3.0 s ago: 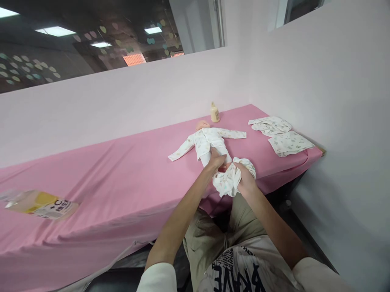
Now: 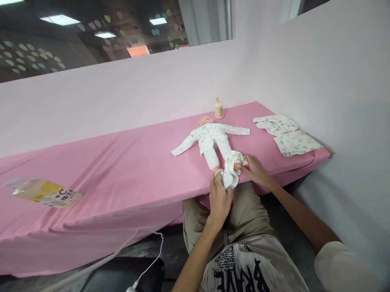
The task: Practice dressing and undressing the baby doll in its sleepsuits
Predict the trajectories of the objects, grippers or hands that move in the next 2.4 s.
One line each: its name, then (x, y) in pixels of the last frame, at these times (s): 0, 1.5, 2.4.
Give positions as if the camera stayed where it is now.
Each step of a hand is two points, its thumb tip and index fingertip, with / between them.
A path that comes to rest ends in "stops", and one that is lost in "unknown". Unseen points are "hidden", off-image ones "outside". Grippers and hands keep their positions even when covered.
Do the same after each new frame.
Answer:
white patterned baby pants: (231, 170) (223, 175) (221, 172)
left hand: (227, 185)/(221, 170) (218, 181)/(212, 167) (213, 173)/(215, 167)

